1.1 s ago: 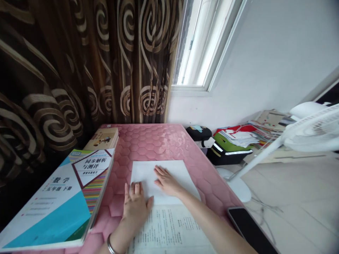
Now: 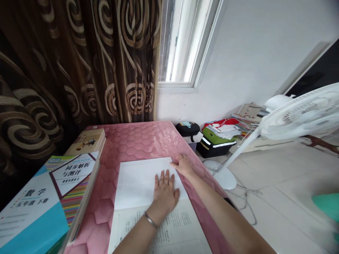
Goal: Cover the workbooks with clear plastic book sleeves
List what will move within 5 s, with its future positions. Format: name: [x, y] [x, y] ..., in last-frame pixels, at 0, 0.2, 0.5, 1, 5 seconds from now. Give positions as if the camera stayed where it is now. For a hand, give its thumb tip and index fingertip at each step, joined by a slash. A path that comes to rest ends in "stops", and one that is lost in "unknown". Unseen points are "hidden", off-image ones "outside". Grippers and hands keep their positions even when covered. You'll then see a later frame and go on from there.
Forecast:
thin workbook with beige cover: [153, 205] [152, 205] [152, 205] [152, 204] [167, 192]
left hand: [180, 189]/[173, 175] [180, 189]/[173, 175] [180, 189]/[174, 176] [147, 171]/[146, 161] [172, 185]/[167, 172]
right hand: [171, 163]/[176, 160] [174, 172]/[177, 166] [171, 162]/[176, 160] [147, 168]/[148, 161] [179, 167]/[170, 171]

